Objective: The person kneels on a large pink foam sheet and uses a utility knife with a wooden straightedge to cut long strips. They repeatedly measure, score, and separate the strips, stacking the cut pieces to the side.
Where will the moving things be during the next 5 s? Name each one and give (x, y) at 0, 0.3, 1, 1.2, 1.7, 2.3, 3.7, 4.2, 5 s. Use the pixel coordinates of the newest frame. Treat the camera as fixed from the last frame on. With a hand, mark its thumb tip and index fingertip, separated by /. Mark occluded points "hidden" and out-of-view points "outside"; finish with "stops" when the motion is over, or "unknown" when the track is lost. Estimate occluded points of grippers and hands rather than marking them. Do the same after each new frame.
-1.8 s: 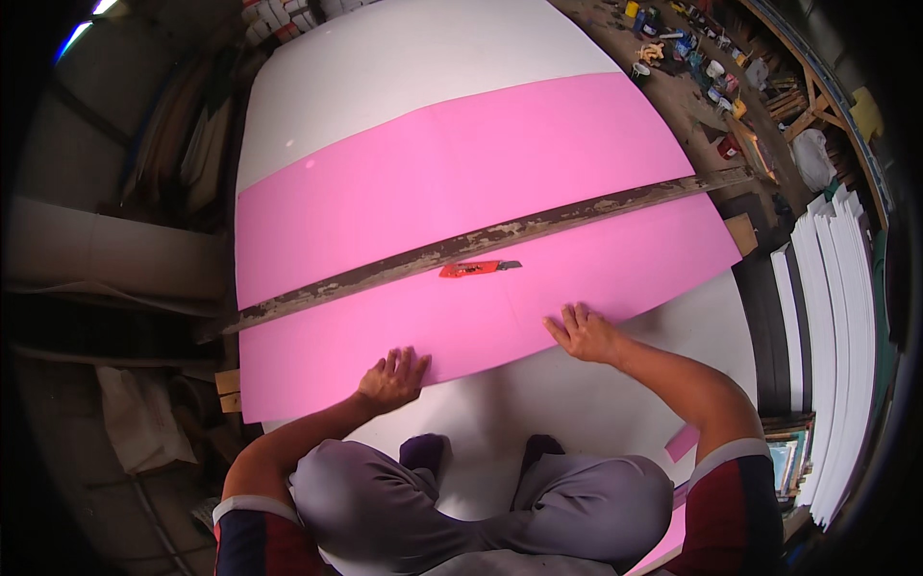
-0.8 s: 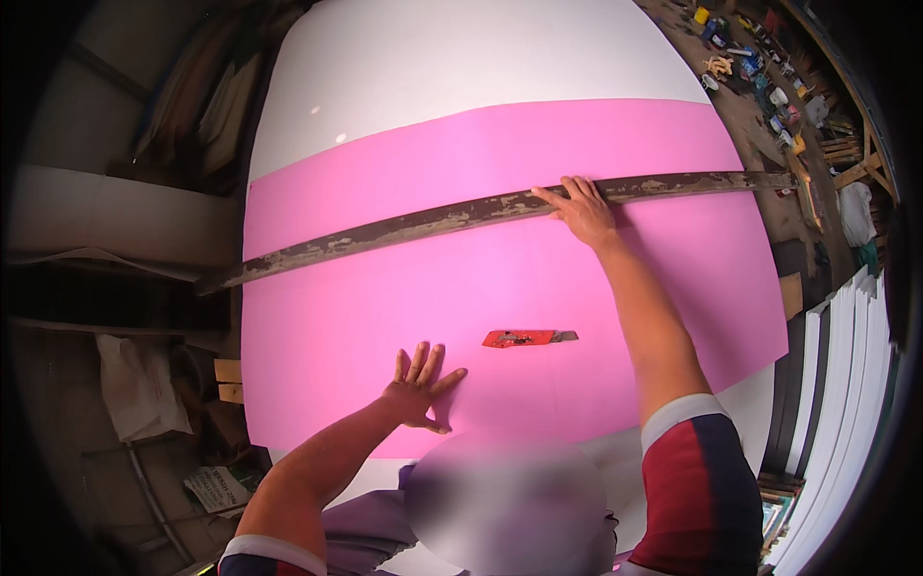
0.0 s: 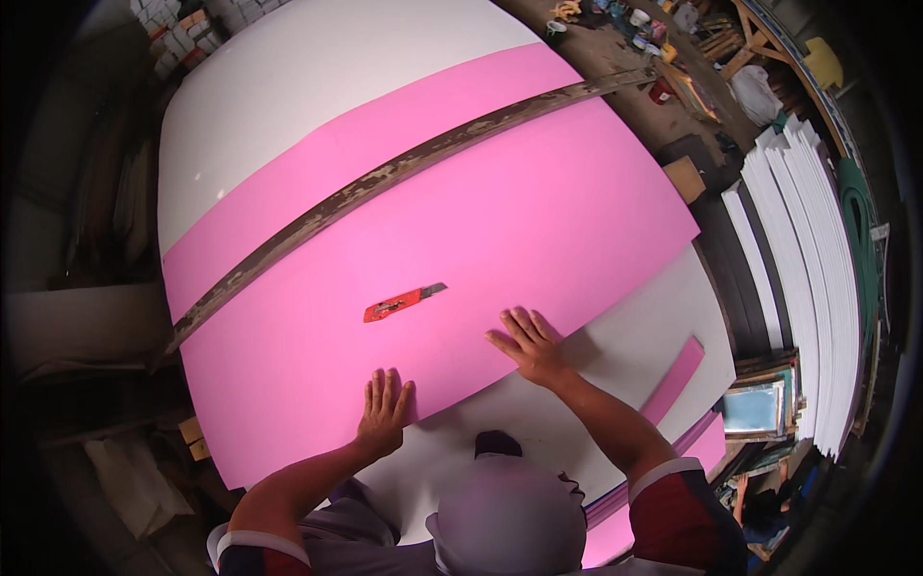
large pink foam sheet: (411, 245) (424, 246) (432, 254) stops
short pink foam strip: (674, 380) (674, 380) (674, 380) (674, 380) (673, 351) (487, 230) (202, 456) (209, 459) (211, 459)
left hand: (397, 422)/(407, 382) (394, 437)/(406, 400) (490, 393)/(509, 352) (542, 374)/(561, 343) (584, 354)/(593, 327) (425, 228)/(426, 232) (247, 474)/(249, 476) (259, 471)/(261, 475) (259, 478)/(264, 476)
right hand: (516, 348)/(491, 333) (516, 366)/(498, 350) (560, 356)/(585, 330) (619, 366)/(655, 363) (618, 374)/(648, 367) (521, 258)/(561, 222) (225, 414)/(206, 398) stops

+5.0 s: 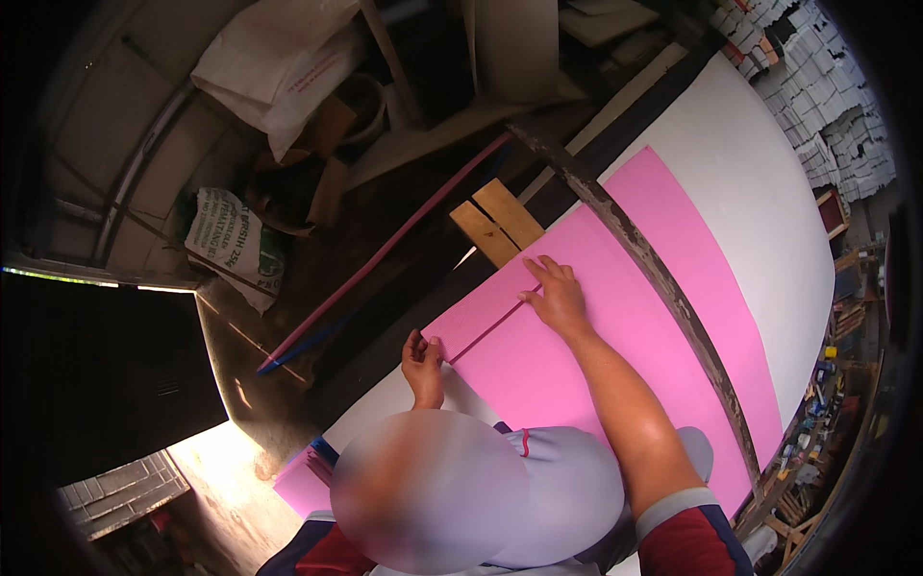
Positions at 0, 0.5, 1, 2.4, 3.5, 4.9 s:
red utility knife: (674, 461) (674, 461) (674, 461) (615, 308) (558, 270) hidden
short pink foam strip: (480, 312) (479, 310) (493, 296) (491, 298) (495, 294) hidden
left hand: (430, 338)/(422, 331) (432, 319)/(426, 312) (510, 269)/(499, 252) stops
right hand: (524, 296)/(528, 260) (519, 295)/(525, 259) (517, 297)/(529, 263) (598, 325)/(608, 309) (557, 290)/(542, 265) unknown

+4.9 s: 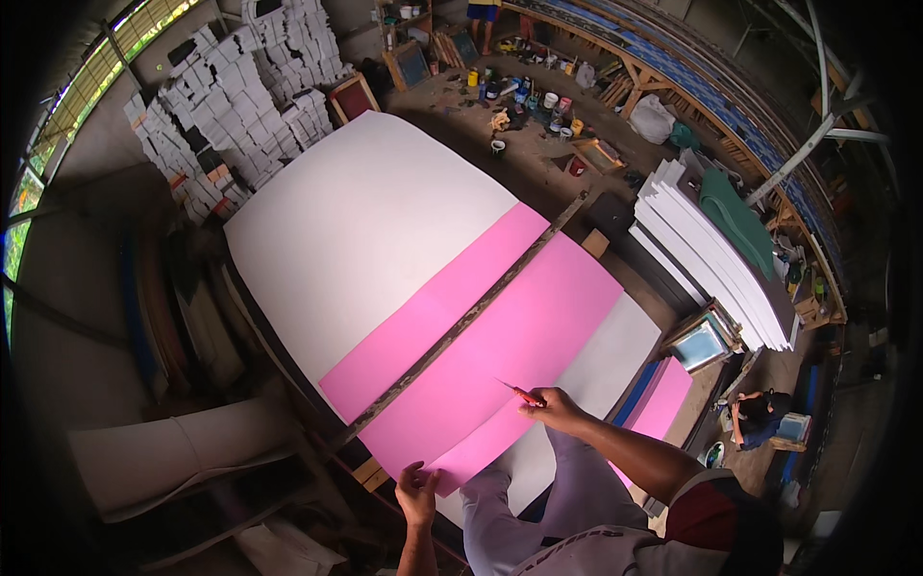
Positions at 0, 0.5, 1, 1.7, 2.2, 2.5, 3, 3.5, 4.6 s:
red utility knife: (525, 395) (587, 383) (608, 279) (665, 206) (629, 161) (629, 151) (654, 156) (667, 177) (633, 269)
short pink foam strip: (483, 446) (498, 424) (526, 322) (582, 227) (560, 175) (564, 167) (587, 166) (601, 182) (595, 270)
left hand: (439, 473)/(423, 464) (423, 443)/(419, 433) (462, 307)/(456, 307) (535, 189)/(532, 192) (525, 139)/(530, 141) (532, 134)/(535, 138) (559, 133)/(562, 137) (574, 151)/(584, 157) (576, 250)/(581, 251)
right hand: (519, 410)/(522, 406) (559, 394)/(563, 394) (582, 315)/(585, 327) (633, 246)/(628, 271) (603, 206)/(599, 227) (605, 195)/(603, 212) (623, 195)/(621, 211) (632, 217)/(635, 227) (617, 285)/(619, 294)

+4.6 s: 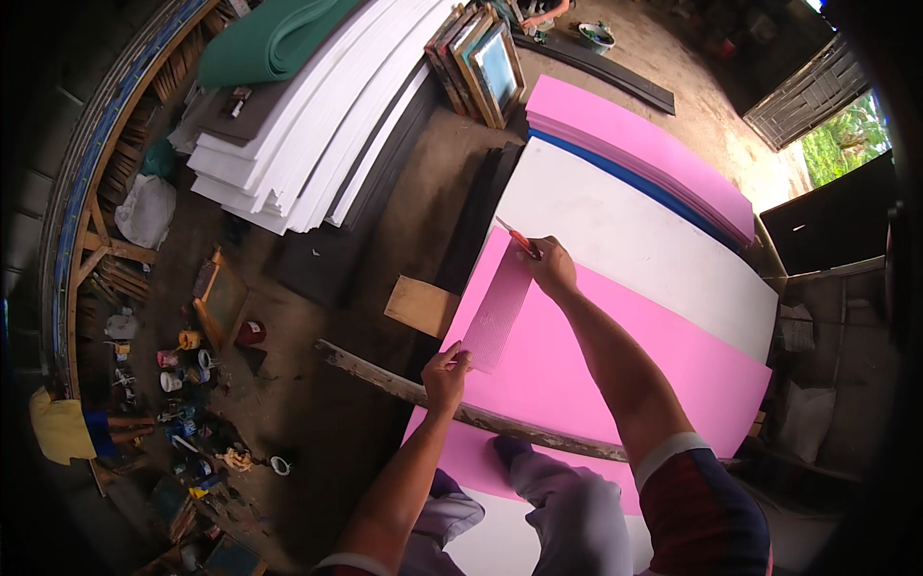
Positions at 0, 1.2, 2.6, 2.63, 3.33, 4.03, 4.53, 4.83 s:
red utility knife: (521, 240) (499, 225) (474, 332) (473, 332) (469, 327) (513, 297) (565, 238) (546, 282)
short pink foam strip: (499, 307) (484, 275) (487, 280) (487, 280) (487, 278) (492, 277) (570, 204) (570, 204)
left hand: (469, 355)/(460, 341) (463, 312)/(457, 304) (467, 310)/(455, 299) (467, 310)/(455, 299) (467, 306)/(454, 295) (485, 322)/(476, 310) (523, 372)/(505, 329) (522, 374)/(502, 330)
right hand: (520, 254)/(528, 244) (500, 236)/(506, 233) (498, 348)/(476, 330) (498, 348)/(476, 330) (488, 344)/(471, 323) (506, 307)/(511, 315) (553, 237)/(547, 244) (542, 293)/(544, 297)

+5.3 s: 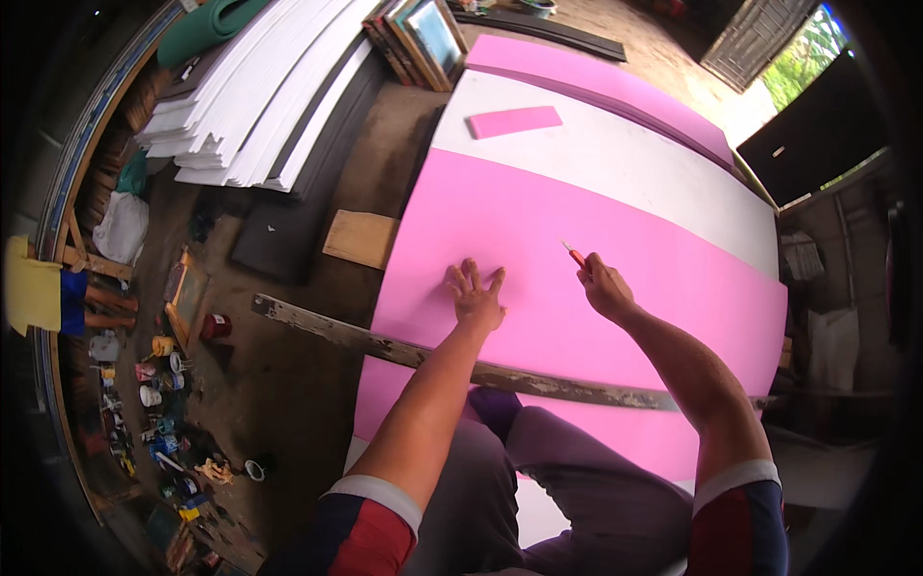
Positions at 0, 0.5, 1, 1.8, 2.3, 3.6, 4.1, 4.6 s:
long worn straightedge: (534, 383) (588, 390) (631, 384) (603, 324) (600, 317) (578, 326) (594, 321) (588, 319)
red utility knife: (577, 258) (627, 374) (657, 383) (680, 339) (679, 331) (674, 342) (685, 346) (681, 341)
left hand: (507, 312)/(494, 268) (489, 391)/(510, 355) (474, 373)/(485, 343) (515, 323)/(521, 281) (521, 317)/(520, 281) (347, 249)/(355, 258) (402, 271)/(393, 251) (459, 311)/(468, 277)
right hand: (580, 274)/(589, 271) (625, 387)/(633, 378) (656, 394)/(667, 378) (675, 347)/(684, 332) (680, 341)/(688, 329) (677, 349)/(682, 333) (680, 353)/(687, 335) (684, 347)/(688, 332)

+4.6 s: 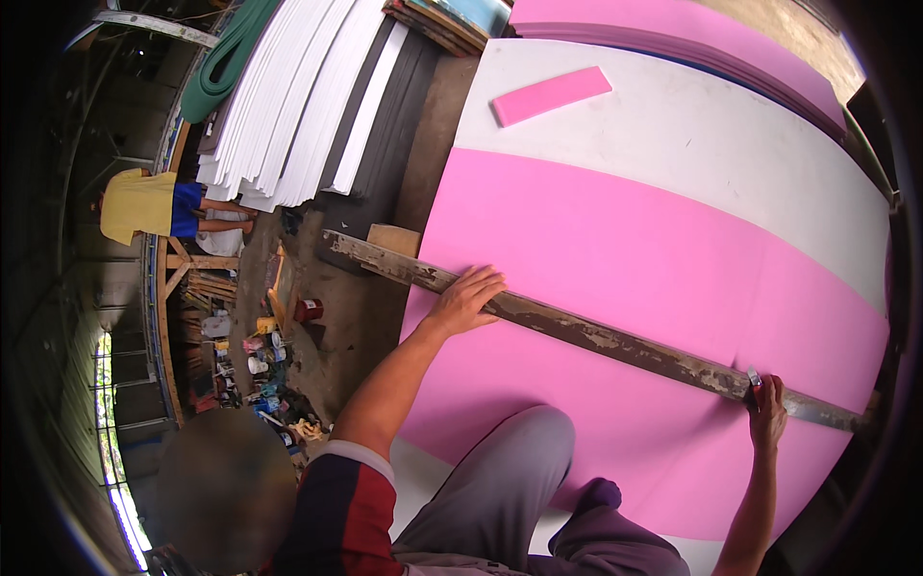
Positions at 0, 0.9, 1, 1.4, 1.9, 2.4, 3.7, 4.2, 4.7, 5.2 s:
long worn straightedge: (635, 350) (705, 375) (706, 375) (706, 373) (704, 370) (646, 352) (660, 358) (664, 372) (656, 367) (569, 340)
red utility knife: (756, 384) (755, 382) (755, 381) (755, 382) (757, 377) (767, 384) (768, 384) (758, 390) (737, 366) (603, 312)
left hand: (495, 319)/(504, 285) (472, 313)/(479, 278) (472, 313)/(479, 277) (471, 312)/(480, 276) (477, 317)/(483, 281) (496, 320)/(497, 285) (521, 279)/(505, 261) (522, 277)/(506, 247) (532, 282)/(515, 250) (537, 280)/(526, 256)
right hand: (757, 393)/(766, 376) (756, 401)/(765, 382) (757, 399)/(764, 383) (755, 400)/(765, 381) (757, 397)/(768, 379) (763, 396)/(775, 381) (761, 397)/(775, 380) (750, 414)/(766, 390) (733, 377)/(744, 371) (618, 318)/(620, 309)

